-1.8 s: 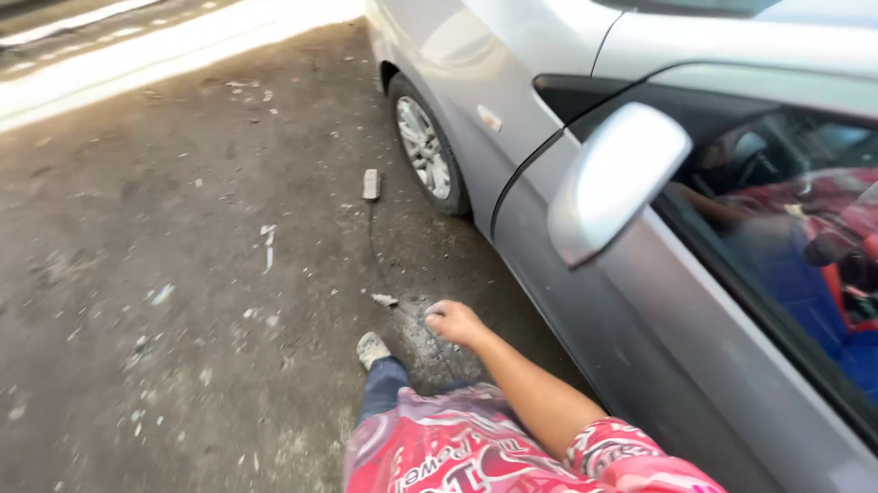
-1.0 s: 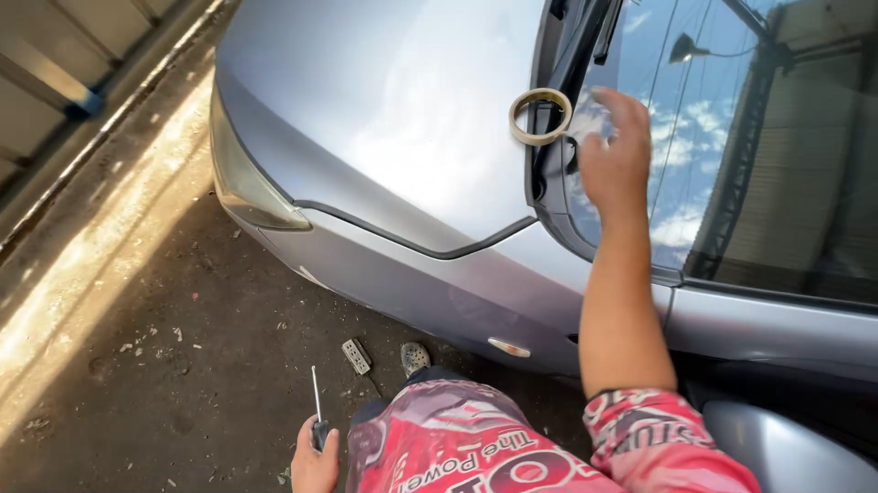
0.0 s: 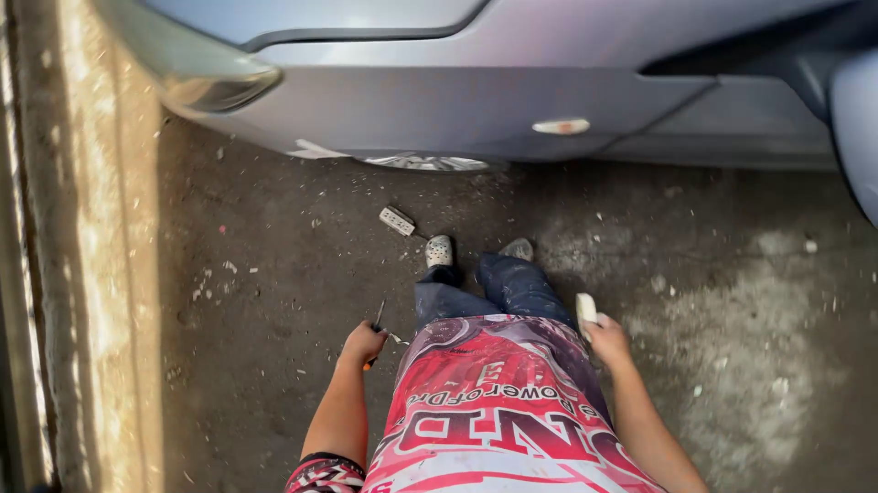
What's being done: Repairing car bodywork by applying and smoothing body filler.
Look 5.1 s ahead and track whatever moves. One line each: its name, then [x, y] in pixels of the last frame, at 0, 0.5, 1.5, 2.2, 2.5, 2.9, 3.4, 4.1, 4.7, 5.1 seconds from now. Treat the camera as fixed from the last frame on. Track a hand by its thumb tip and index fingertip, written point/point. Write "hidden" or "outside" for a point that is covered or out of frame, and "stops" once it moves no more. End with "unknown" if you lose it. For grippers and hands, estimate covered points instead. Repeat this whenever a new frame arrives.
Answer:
roll of masking tape: [586, 312] [626, 400] [781, 449] outside outside outside outside outside outside outside
screwdriver with black and orange handle: [376, 329] [457, 307] [712, 284] outside outside outside outside outside outside outside
left hand: [388, 330]/[375, 329] [480, 294]/[464, 284] [715, 293]/[703, 287] outside outside outside outside outside outside outside
right hand: [585, 325]/[585, 322] [624, 407]/[624, 406] [791, 456]/[779, 454] outside outside outside outside outside outside outside

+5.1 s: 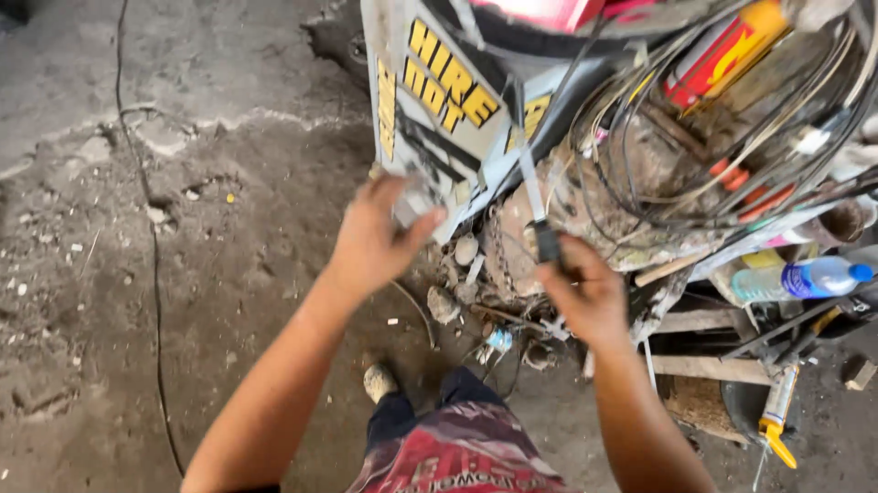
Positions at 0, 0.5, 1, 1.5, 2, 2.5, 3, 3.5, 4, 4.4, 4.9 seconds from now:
screwdriver with black and orange handle: [540, 219] [590, 78] outside hidden hidden hidden hidden hidden hidden hidden hidden
stained metal filler spreader: hidden outside outside outside [285, 274] outside outside outside outside outside outside
left hand: [443, 217]/[420, 183] outside unknown

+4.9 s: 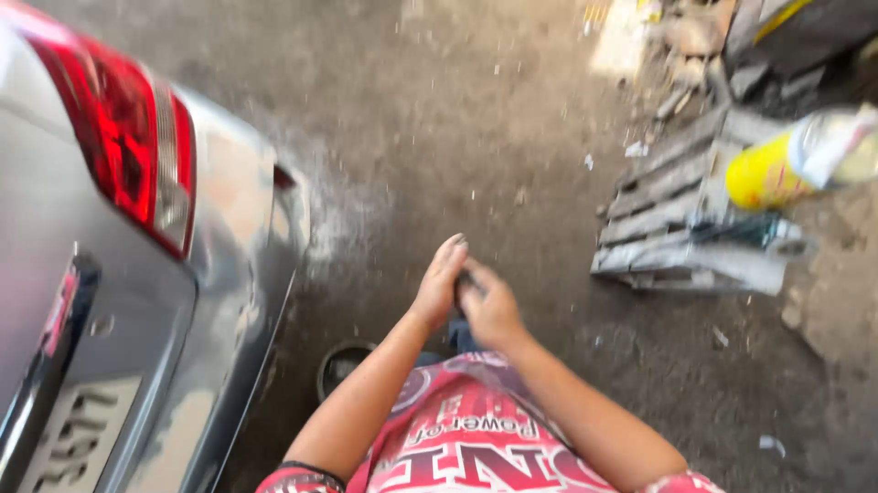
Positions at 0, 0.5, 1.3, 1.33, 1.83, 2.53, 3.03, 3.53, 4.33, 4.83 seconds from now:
stained metal filler spreader: [468, 283] outside outside outside outside outside outside outside hidden hidden
dark metal filler spreader: [428, 248] [407, 65] outside outside outside outside outside outside outside outside
left hand: [464, 254]/[463, 234] [397, 72]/[398, 74] outside outside outside outside outside outside outside outside
right hand: [469, 277]/[466, 251] outside outside outside outside outside outside outside outside outside

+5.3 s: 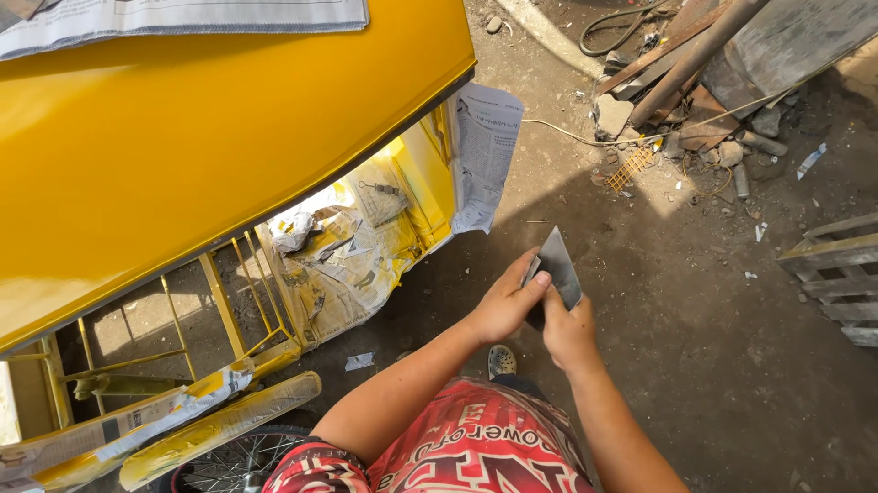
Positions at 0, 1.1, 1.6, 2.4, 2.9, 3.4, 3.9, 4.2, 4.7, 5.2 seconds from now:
dark metal filler spreader: [532, 278] [532, 290] [529, 291] [512, 287] [520, 284] [625, 235] [664, 209] [699, 184] [720, 209] [726, 197]
grey metal filler spreader: [560, 268] [550, 312] [546, 314] [530, 309] [537, 308] [639, 258] [687, 212] [728, 178] [743, 212] [732, 211]
left hand: [542, 277]/[540, 253] [548, 296]/[539, 262] [545, 302]/[533, 267] [527, 296]/[519, 263] [535, 291]/[526, 262] [642, 242]/[625, 217] [705, 184]/[686, 172] [722, 170]/[708, 168] [738, 197]/[718, 187] [738, 194]/[731, 181]
right hand: [541, 293]/[530, 291] [534, 325]/[524, 323] [532, 328]/[522, 326] [515, 322]/[507, 323] [522, 319]/[514, 317] [621, 265]/[611, 258] [669, 220]/[669, 212] [704, 185]/[704, 179] [727, 220]/[719, 218] [716, 221]/[705, 217]

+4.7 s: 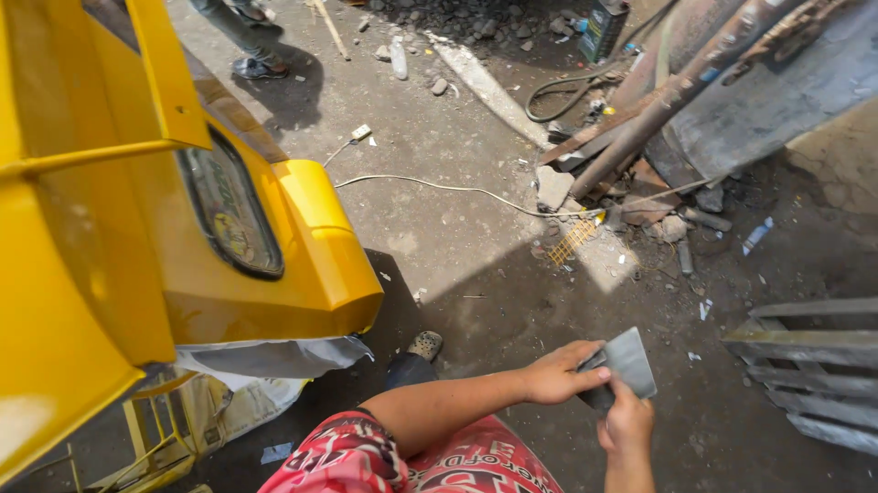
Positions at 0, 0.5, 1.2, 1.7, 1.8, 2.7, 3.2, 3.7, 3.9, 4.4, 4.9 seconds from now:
dark metal filler spreader: [593, 377] [590, 375] [544, 401] [501, 491] outside outside outside outside outside outside outside
grey metal filler spreader: [630, 364] [610, 374] [580, 444] outside outside outside outside outside outside outside outside
left hand: [604, 373]/[598, 341] [598, 379]/[601, 349] [546, 395]/[554, 376] [505, 489]/[517, 468] outside outside outside outside outside outside outside
right hand: [612, 374]/[608, 365] [591, 387]/[583, 377] [579, 458]/[579, 441] outside outside outside outside outside outside outside outside

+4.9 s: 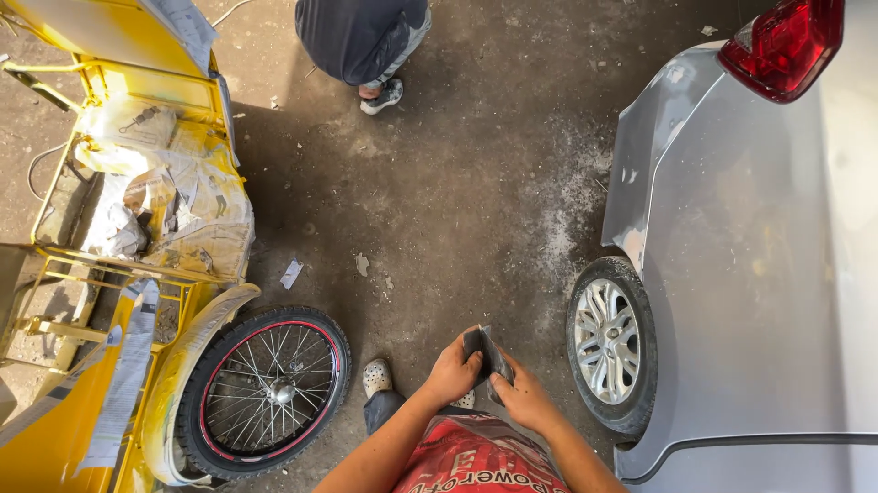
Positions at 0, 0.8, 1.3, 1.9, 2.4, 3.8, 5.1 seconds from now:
dark metal filler spreader: [473, 349] [437, 326] [395, 322] [379, 350] [402, 315] [421, 299] [340, 303]
grey metal filler spreader: [494, 356] [421, 350] [412, 325] [428, 285] [462, 300] [439, 303] [417, 306]
left hand: [477, 352]/[477, 328] [431, 346]/[442, 311] [390, 339]/[404, 297] [367, 354]/[385, 318] [401, 322]/[412, 304] [394, 296]/[419, 265] [357, 308]/[354, 287]
right hand: [495, 377]/[495, 346] [427, 366]/[424, 328] [402, 338]/[406, 303] [425, 311]/[433, 284] [454, 320]/[452, 301] [434, 326]/[425, 299] [419, 299]/[414, 285]

